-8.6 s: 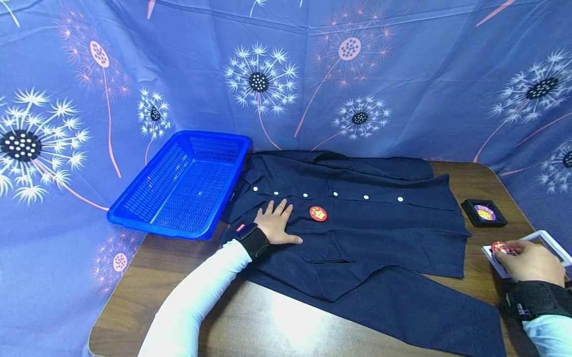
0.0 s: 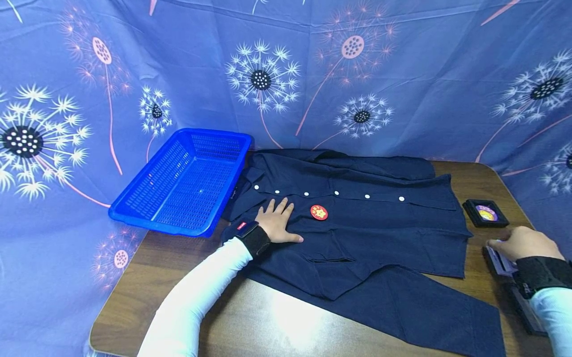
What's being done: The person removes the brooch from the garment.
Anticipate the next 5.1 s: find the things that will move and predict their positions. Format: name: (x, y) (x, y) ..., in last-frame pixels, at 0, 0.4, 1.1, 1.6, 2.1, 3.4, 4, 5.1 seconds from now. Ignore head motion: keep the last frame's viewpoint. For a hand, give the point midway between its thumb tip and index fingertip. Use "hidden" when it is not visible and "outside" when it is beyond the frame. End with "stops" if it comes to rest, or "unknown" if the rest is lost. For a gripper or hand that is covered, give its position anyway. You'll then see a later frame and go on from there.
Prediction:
white hinged display case: (502, 260) (519, 261) stops
right hand: (511, 250) (497, 225) (426, 195) (374, 194) (347, 204) (329, 216) (328, 216) (332, 213)

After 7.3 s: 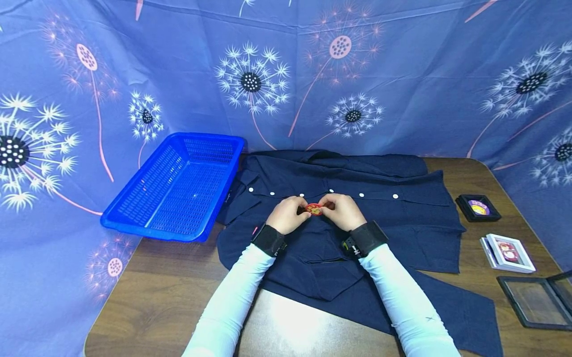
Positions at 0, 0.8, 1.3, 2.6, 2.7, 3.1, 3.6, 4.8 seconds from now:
round red brooch with yellow star: (315, 209) (313, 213) (312, 219) (312, 224) (312, 224) (312, 223) (311, 223) hidden
left hand: (315, 213) (315, 219) (315, 222) stops
right hand: (325, 209) (326, 216) (326, 223) (323, 231) (322, 231) stops

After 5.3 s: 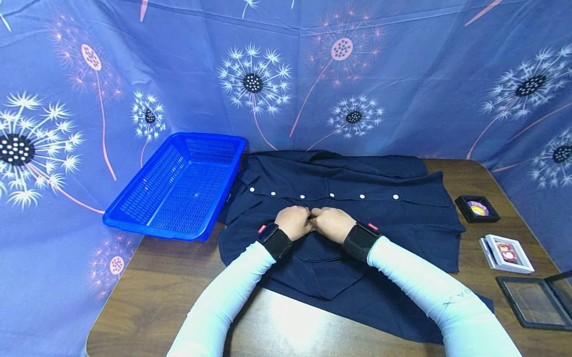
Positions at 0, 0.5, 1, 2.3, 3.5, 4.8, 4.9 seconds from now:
left hand: (315, 226) (315, 226) (315, 226) (318, 223) (316, 216) stops
right hand: (321, 228) (321, 228) (320, 228) (323, 229) (324, 218) stops

